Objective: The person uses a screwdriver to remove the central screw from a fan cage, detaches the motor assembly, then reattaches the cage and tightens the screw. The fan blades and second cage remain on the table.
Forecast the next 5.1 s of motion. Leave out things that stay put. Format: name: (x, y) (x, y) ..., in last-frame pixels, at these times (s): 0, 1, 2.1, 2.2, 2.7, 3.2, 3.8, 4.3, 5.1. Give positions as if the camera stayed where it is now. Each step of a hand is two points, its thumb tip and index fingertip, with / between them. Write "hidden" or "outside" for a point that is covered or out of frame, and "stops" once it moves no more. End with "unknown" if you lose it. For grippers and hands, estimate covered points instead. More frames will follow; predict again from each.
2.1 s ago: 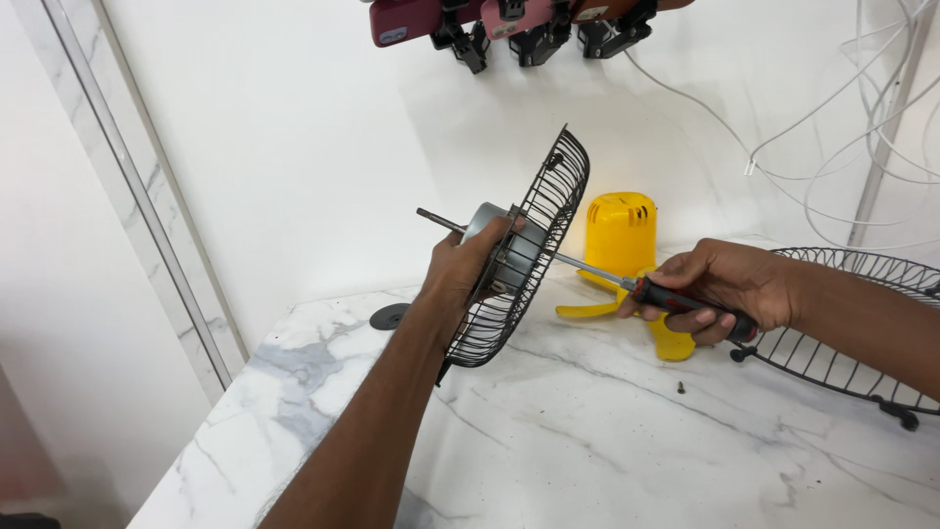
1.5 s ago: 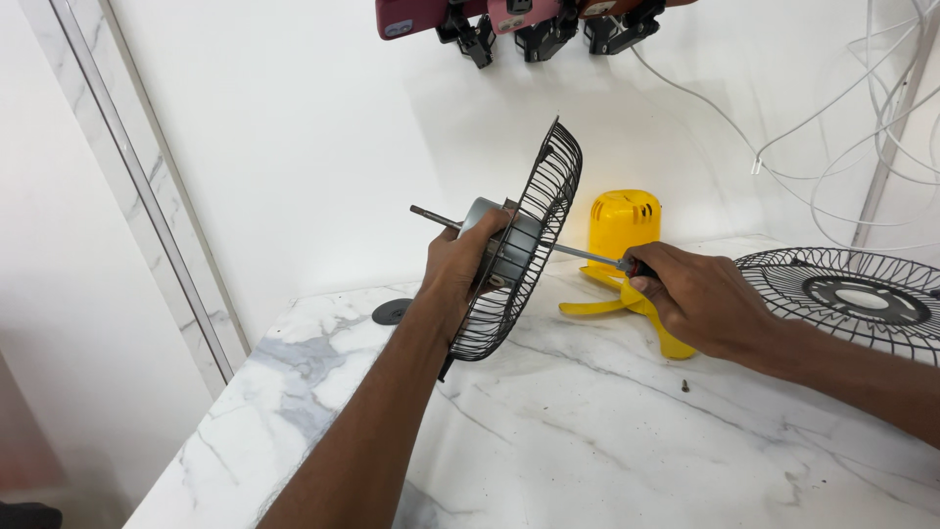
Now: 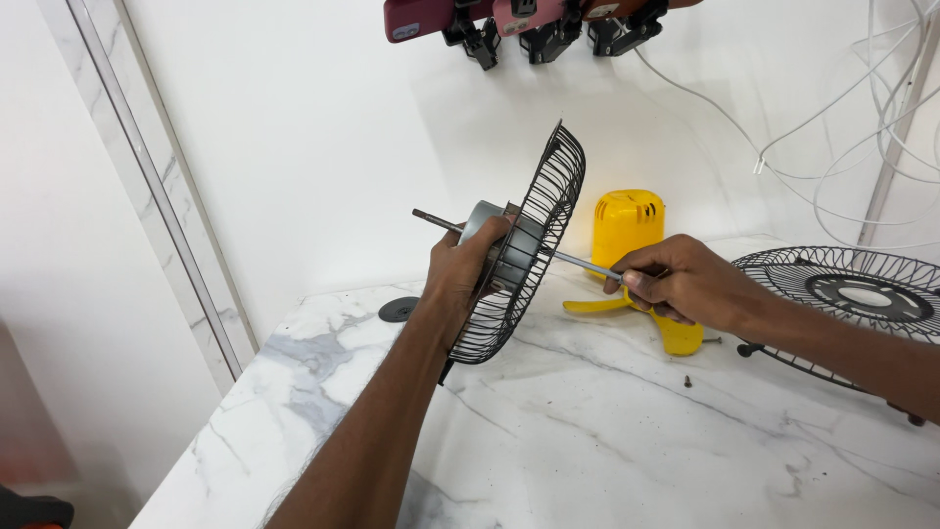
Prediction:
black wire fan cage: (524, 253) (553, 256) (550, 258) (546, 254) (552, 255) (559, 258) (546, 247) (551, 249) (542, 248)
grey metal fan motor: (498, 242) (522, 248) (526, 250) (521, 247) (527, 246) (532, 248) (517, 248) (516, 249) (507, 250)
red and black screwdriver: (629, 279) (603, 276) (680, 337) (668, 331) (691, 328) (692, 329) (694, 265) (597, 259) (680, 263)
left hand: (510, 220)/(494, 238) (538, 223)/(507, 232) (536, 226)/(518, 237) (532, 221)/(517, 234) (538, 223)/(517, 235) (544, 226)/(524, 234) (529, 214)/(519, 234) (527, 218)/(510, 237) (519, 216)/(510, 239)
right hand: (621, 283)/(609, 289) (605, 275)/(608, 274) (607, 279)/(606, 299) (598, 277)/(598, 296) (593, 277)/(594, 302) (594, 277)/(596, 308) (590, 258)/(584, 256) (583, 262)/(582, 279) (579, 265)/(577, 251)

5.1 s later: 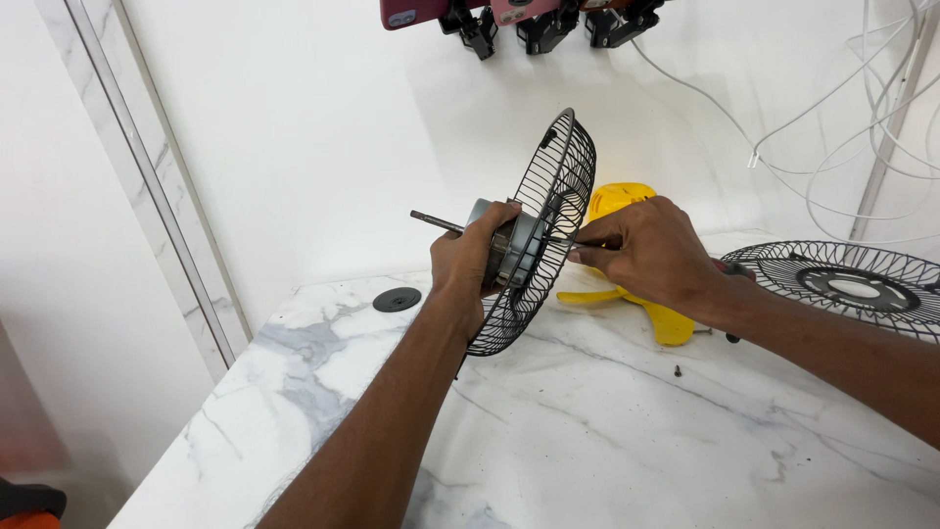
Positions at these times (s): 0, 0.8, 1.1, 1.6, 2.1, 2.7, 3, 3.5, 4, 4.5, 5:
black wire fan cage: (539, 241) (542, 242) (549, 245) (545, 243) (548, 247) (549, 250) (554, 252) (556, 257) (553, 255) (552, 267) (546, 255)
red and black screwdriver: (676, 257) (587, 249) (589, 249) (643, 286) (653, 299) (652, 305) (654, 311) (604, 267) (663, 310) (664, 315) (602, 260)
small silver screw: (560, 241) (561, 243) (562, 247) (563, 252) (564, 257) (568, 266) (570, 266) (572, 266) (574, 266) hidden hidden
left hand: (516, 208)/(507, 232) (515, 210)/(505, 234) (518, 211)/(506, 235) (516, 213)/(506, 238) (517, 213)/(505, 237) (516, 216)/(500, 240) (521, 216)/(503, 237) (524, 220)/(502, 249) (523, 217)/(513, 243) (530, 228)/(500, 224) (524, 212)/(524, 228)
right hand: (576, 258)/(573, 244) (572, 259)/(566, 248) (569, 258)/(572, 278) (570, 260)/(571, 261) (587, 270)/(574, 266) (577, 275)/(573, 272) (582, 280)/(574, 288) (585, 281)/(597, 277) (590, 274)/(588, 280) (593, 290)/(586, 296) (587, 267)/(582, 266)

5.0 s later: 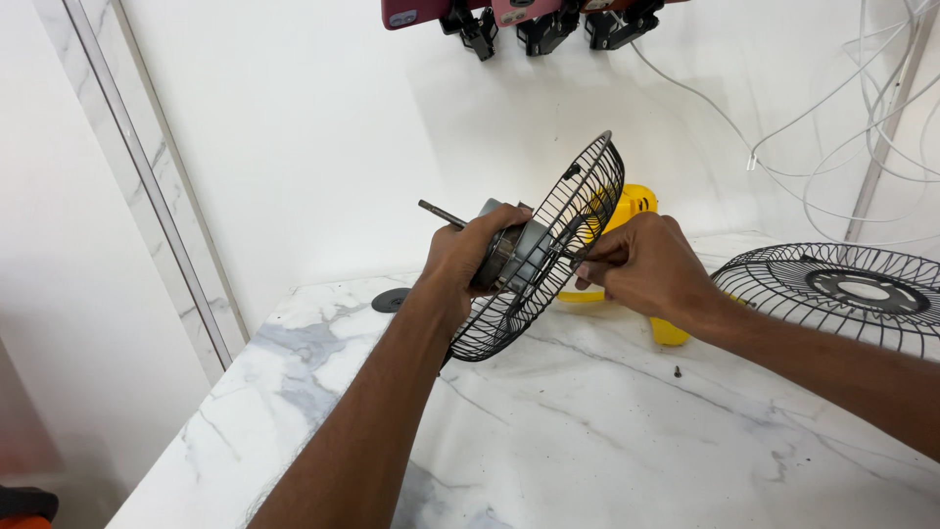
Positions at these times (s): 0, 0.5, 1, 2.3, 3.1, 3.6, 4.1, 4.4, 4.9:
black wire fan cage: (543, 257) (520, 244) (511, 240) (526, 243) (532, 257) (527, 281) (478, 306) (447, 326) (447, 326)
grey metal fan motor: (511, 247) (497, 250) (490, 228) (495, 250) (487, 256) (486, 267) (441, 282) (410, 290) (394, 290)
red and black screwdriver: (599, 262) (686, 234) (643, 272) (672, 237) (663, 279) (700, 284) (672, 337) (565, 330) (656, 305)
left hand: (521, 213)/(521, 230) (498, 199)/(500, 221) (500, 193)/(493, 216) (498, 203)/(493, 228) (491, 212)/(484, 237) (494, 231)/(474, 257) (457, 243)/(447, 268) (427, 252)/(417, 279) (400, 249)/(403, 274)
right hand: (584, 269)/(579, 268) (569, 239)/(563, 228) (561, 243)/(563, 266) (580, 243)/(574, 246) (581, 265)/(580, 262) (618, 279)/(619, 290) (567, 327)/(568, 319) (556, 340)/(552, 328) (560, 291)/(559, 280)

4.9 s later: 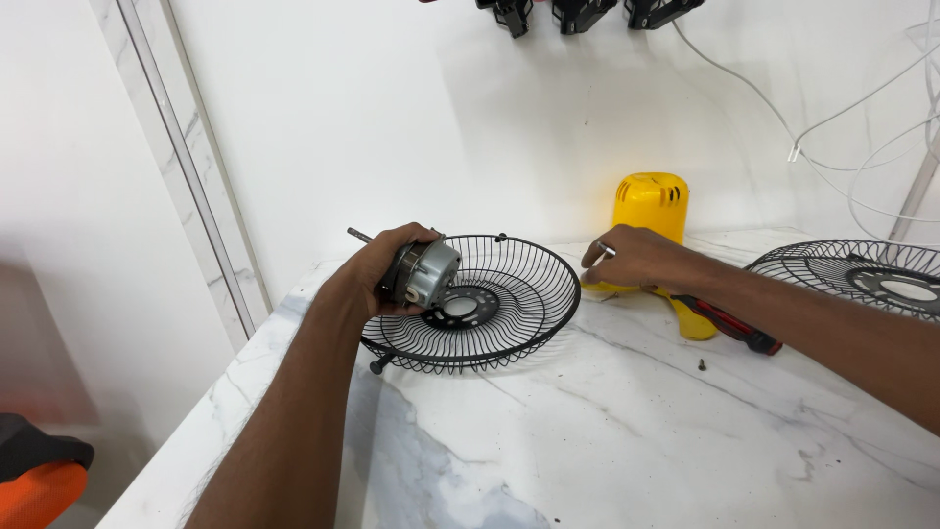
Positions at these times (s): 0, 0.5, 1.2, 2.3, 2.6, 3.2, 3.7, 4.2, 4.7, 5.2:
black wire fan cage: (470, 304) (470, 304) (470, 304) (422, 288) (398, 268) (466, 228) (522, 217) (531, 245) (546, 252) (567, 247)
grey metal fan motor: (423, 272) (467, 281) (588, 211) (587, 263) (566, 292) (554, 307) (551, 304) (547, 301) (547, 301) (562, 291)
red and black screwdriver: (690, 301) (723, 319) (721, 295) (678, 330) (670, 339) (673, 340) (665, 337) (702, 303) (726, 307) (773, 316)
left hand: (432, 231)/(432, 257) (481, 242)/(466, 268) (595, 224)/(548, 171) (499, 304)/(475, 327) (477, 243)/(463, 280) (532, 208)/(519, 240) (603, 245)/(578, 251) (590, 314)/(570, 315) (375, 267)/(368, 267) (585, 316)/(556, 272)
right hand: (590, 282)/(588, 271) (620, 319)/(622, 307) (618, 180)/(612, 246) (606, 205)/(600, 253) (588, 230)/(604, 271) (562, 250)/(580, 289) (587, 278)/(601, 271) (647, 180)/(654, 212) (646, 218)/(654, 227) (669, 232)/(673, 252)

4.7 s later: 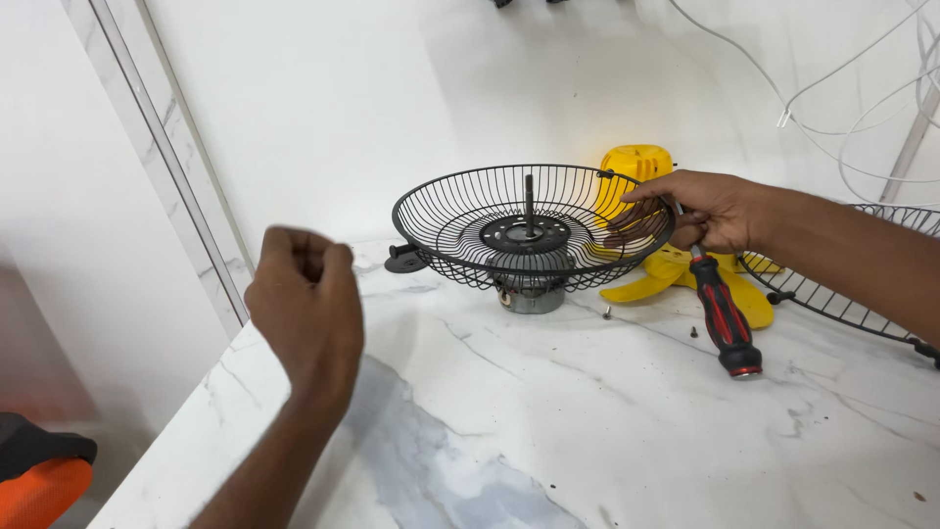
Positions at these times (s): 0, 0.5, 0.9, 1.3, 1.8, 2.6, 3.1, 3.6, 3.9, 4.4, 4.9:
black wire fan cage: (529, 229) (547, 224) (569, 220) (574, 226) (563, 223) (563, 223) (563, 223) (562, 210) (567, 210) (569, 222) (567, 221)
grey metal fan motor: (530, 282) (546, 269) (563, 270) stops
red and black screwdriver: (709, 279) (755, 286) (791, 286) (781, 303) (781, 322) (768, 300) stops
small silver screw: (607, 313) (607, 313) (607, 313) (607, 313) hidden hidden hidden hidden (607, 184) (602, 202) (603, 174)
left hand: (357, 251)/(350, 251) (571, 293)/(542, 252) (590, 294)/(568, 254) (564, 316)/(526, 281) (600, 330)/(598, 324) (643, 334)/(632, 318) (632, 180)/(614, 157) (448, 156)/(454, 195) (463, 175)/(489, 199) (461, 199)/(484, 215) (459, 197)/(482, 208)
right hand: (630, 194)/(637, 203) (652, 207)/(657, 228) (676, 198)/(689, 221) (704, 190)/(711, 223) (691, 256)/(682, 228) (662, 331)/(621, 321) (680, 186)/(650, 185) (610, 181)/(604, 178) (608, 184)/(598, 179) (601, 195)/(593, 196) (601, 171)/(598, 166)

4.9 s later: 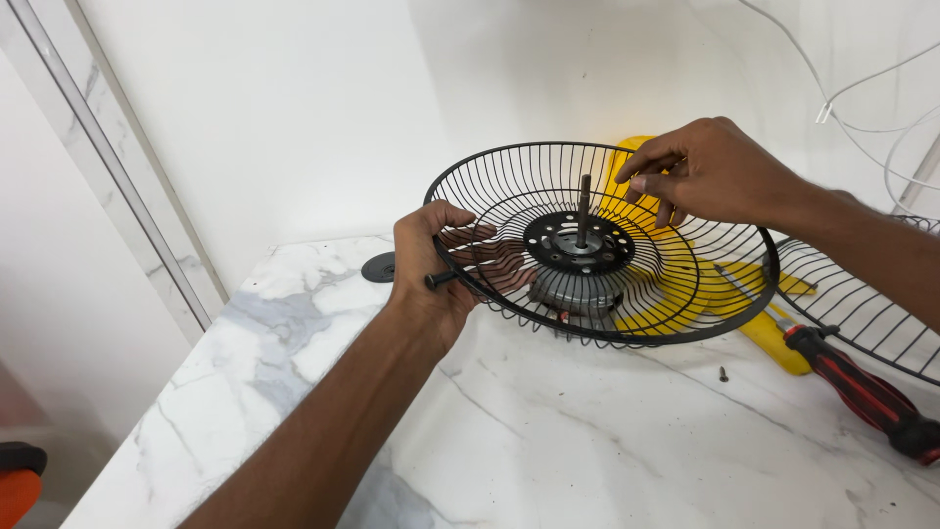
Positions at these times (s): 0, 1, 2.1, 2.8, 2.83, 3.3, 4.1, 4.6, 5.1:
black wire fan cage: (587, 242) (598, 247) (607, 244) (626, 239) (627, 239) (627, 243) (626, 243) (620, 249) (618, 251)
grey metal fan motor: (576, 288) (576, 288) (590, 291) (601, 286) (601, 286) (598, 287) stops
small silver screw: (629, 182) (649, 186) hidden hidden hidden hidden hidden (566, 207) (569, 236)
left hand: (457, 216)/(485, 229) (462, 169)/(524, 219) (467, 157)/(528, 209) (483, 147)/(534, 198) (483, 148)/(536, 197) (494, 145)/(548, 198) (487, 145)/(542, 195) (477, 154)/(537, 203) (473, 158)/(540, 208)
right hand: (632, 183)/(626, 174) (668, 186)/(653, 185) (619, 180)/(597, 180) (626, 205)/(591, 191) (625, 205)/(592, 191) (602, 195)/(586, 201) (590, 184)/(580, 186) (573, 204)/(559, 199) (579, 223)/(565, 217)

